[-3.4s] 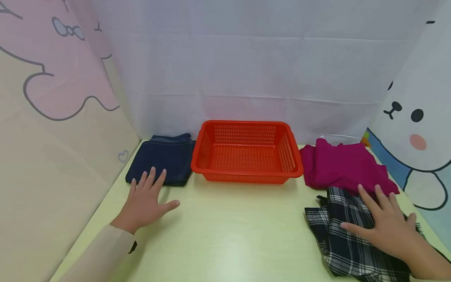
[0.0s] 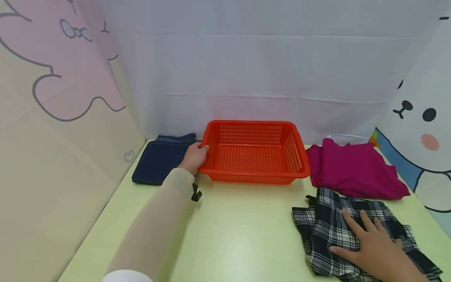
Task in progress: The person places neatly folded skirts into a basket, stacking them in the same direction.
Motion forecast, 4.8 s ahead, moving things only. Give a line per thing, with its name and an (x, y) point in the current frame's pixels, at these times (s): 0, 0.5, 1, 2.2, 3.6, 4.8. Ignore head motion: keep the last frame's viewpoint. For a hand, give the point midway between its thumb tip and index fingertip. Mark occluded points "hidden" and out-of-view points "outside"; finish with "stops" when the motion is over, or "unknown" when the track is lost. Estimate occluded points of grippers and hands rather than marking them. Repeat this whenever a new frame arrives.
navy and white plaid skirt: (354, 234) (337, 234) (321, 233) (287, 227) (261, 223) (262, 221)
left hand: (207, 146) (207, 145) (207, 146) (207, 145) (207, 146) (194, 173)
right hand: (337, 230) (319, 227) (300, 226) (267, 222) (242, 217) (298, 210)

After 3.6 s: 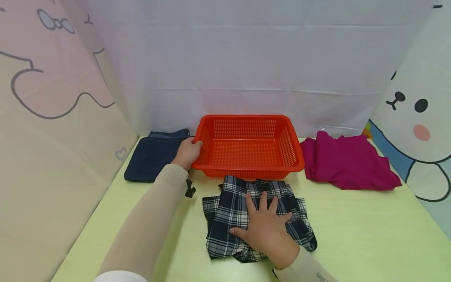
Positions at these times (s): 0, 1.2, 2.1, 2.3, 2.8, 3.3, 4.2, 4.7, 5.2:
navy and white plaid skirt: (256, 219) (257, 216) (258, 216) (259, 216) (258, 214) (260, 214) (257, 215) (256, 216) (257, 209)
left hand: (200, 142) (188, 170) (221, 204) (223, 206) (224, 208) (226, 206) (219, 205) (217, 205) (215, 195)
right hand: (238, 212) (293, 205) (292, 205) (292, 202) (284, 203) (288, 204) (290, 208) (293, 207) (296, 198)

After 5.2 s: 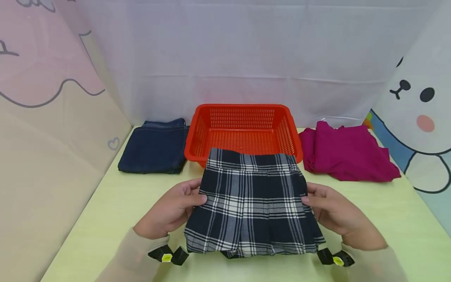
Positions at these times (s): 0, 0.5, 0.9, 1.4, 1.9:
navy and white plaid skirt: (254, 204) (253, 184) (247, 164) (244, 136) hidden
left hand: (210, 190) (208, 170) (204, 154) (205, 128) unknown
right hand: (295, 193) (293, 175) (283, 156) (279, 126) unknown

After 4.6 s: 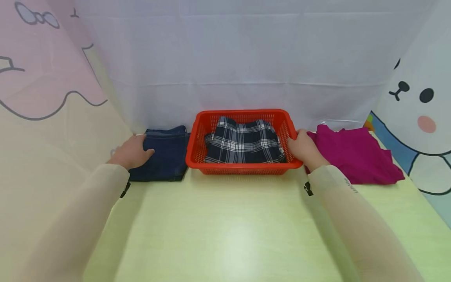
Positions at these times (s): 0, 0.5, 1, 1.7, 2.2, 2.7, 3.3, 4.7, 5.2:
dark blue denim skirt: (156, 155) (156, 155) (156, 155) (156, 158) (154, 166) (152, 174) (149, 187) (149, 210) (155, 213)
left hand: (149, 143) (165, 156) (167, 158) (166, 161) unknown

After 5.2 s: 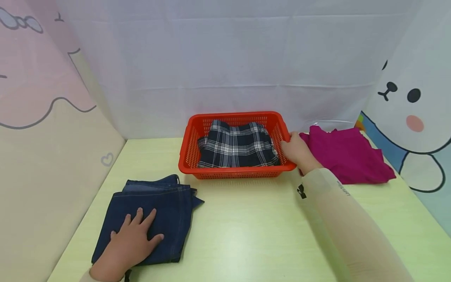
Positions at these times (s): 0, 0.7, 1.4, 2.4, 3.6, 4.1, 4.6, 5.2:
dark blue denim skirt: (147, 220) (172, 229) (209, 228) (249, 227) stops
left hand: (160, 224) (185, 232) (219, 233) (258, 230) (244, 246) (210, 218) (204, 210) (204, 207)
right hand: (283, 141) (282, 140) (282, 140) (282, 140) (279, 142) (295, 166) (296, 192) (287, 208)

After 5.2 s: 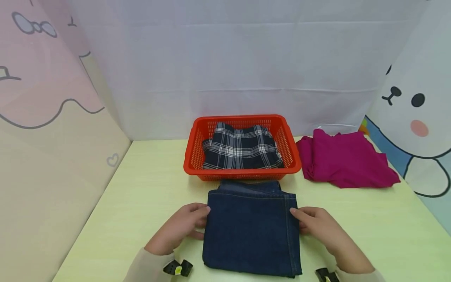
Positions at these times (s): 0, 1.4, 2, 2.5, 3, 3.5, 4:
dark blue denim skirt: (252, 229) (251, 229) (251, 228) (253, 203) (243, 151) (242, 141) (241, 145)
left hand: (208, 208) (219, 218) (214, 213) (212, 189) (210, 140) (210, 132) (209, 150)
right hand: (290, 210) (278, 217) (283, 215) (287, 187) (273, 141) (269, 131) (272, 139)

